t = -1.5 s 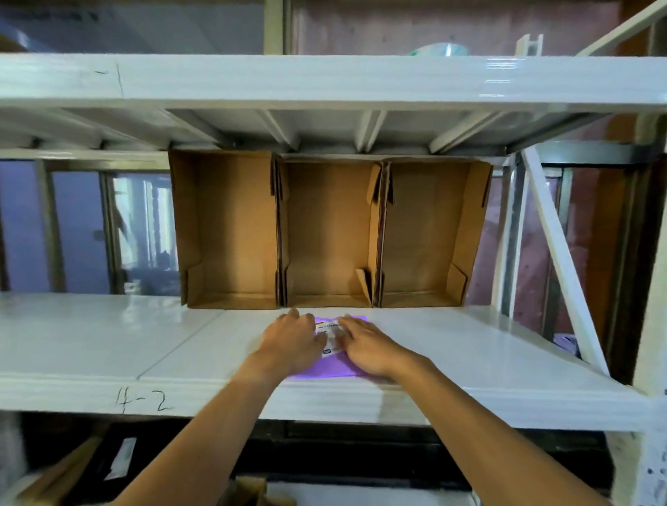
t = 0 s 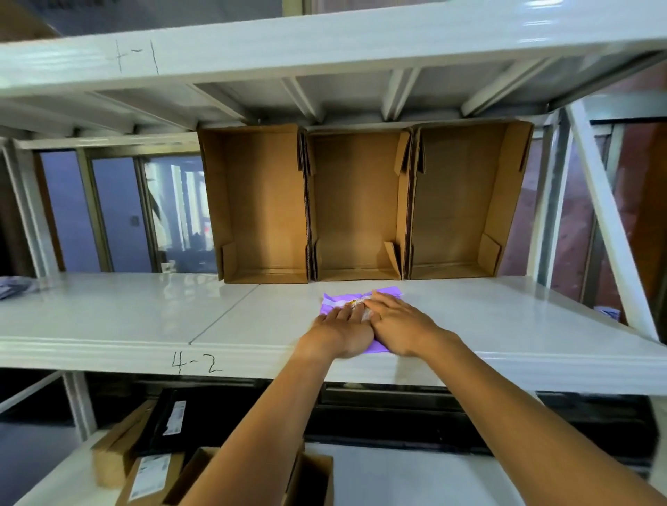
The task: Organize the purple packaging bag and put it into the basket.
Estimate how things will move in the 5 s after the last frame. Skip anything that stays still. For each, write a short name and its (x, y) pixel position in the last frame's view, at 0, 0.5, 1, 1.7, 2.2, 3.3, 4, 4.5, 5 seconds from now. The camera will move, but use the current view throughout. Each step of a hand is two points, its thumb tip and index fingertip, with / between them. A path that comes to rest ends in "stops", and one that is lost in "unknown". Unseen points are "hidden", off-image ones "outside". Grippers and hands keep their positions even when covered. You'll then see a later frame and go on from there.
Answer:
purple packaging bag with white label: (361, 319) (364, 326) (366, 321) (368, 318) (367, 318) (373, 317) (371, 319) (369, 322) (425, 373)
left hand: (368, 321)/(361, 304) (354, 325)/(338, 307) (363, 307)/(339, 299) (370, 307)/(365, 299) (353, 306)/(339, 303) (354, 294)/(345, 291) (347, 300)/(333, 293) (358, 314)/(341, 296) (377, 362)/(351, 344)
right hand: (374, 324)/(363, 305) (379, 327)/(374, 311) (368, 304)/(376, 296) (371, 297)/(363, 303) (389, 290)/(386, 303) (396, 293)/(398, 290) (383, 302)/(387, 305) (384, 313)/(407, 306) (465, 370)/(487, 329)

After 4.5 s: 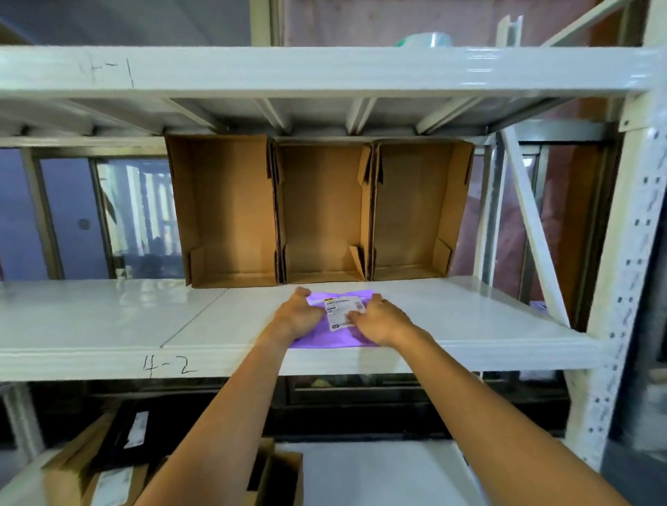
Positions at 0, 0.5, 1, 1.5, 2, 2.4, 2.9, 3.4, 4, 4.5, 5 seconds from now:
purple packaging bag with white label: (336, 319) (384, 361) (452, 505) outside outside outside outside outside outside outside outside
left hand: (325, 312)/(309, 296) (343, 353)/(320, 339) (414, 501)/outside outside outside outside outside outside outside outside outside
right hand: (349, 310)/(369, 304) (417, 357)/(436, 321) outside/(495, 484) outside outside outside outside outside outside outside outside

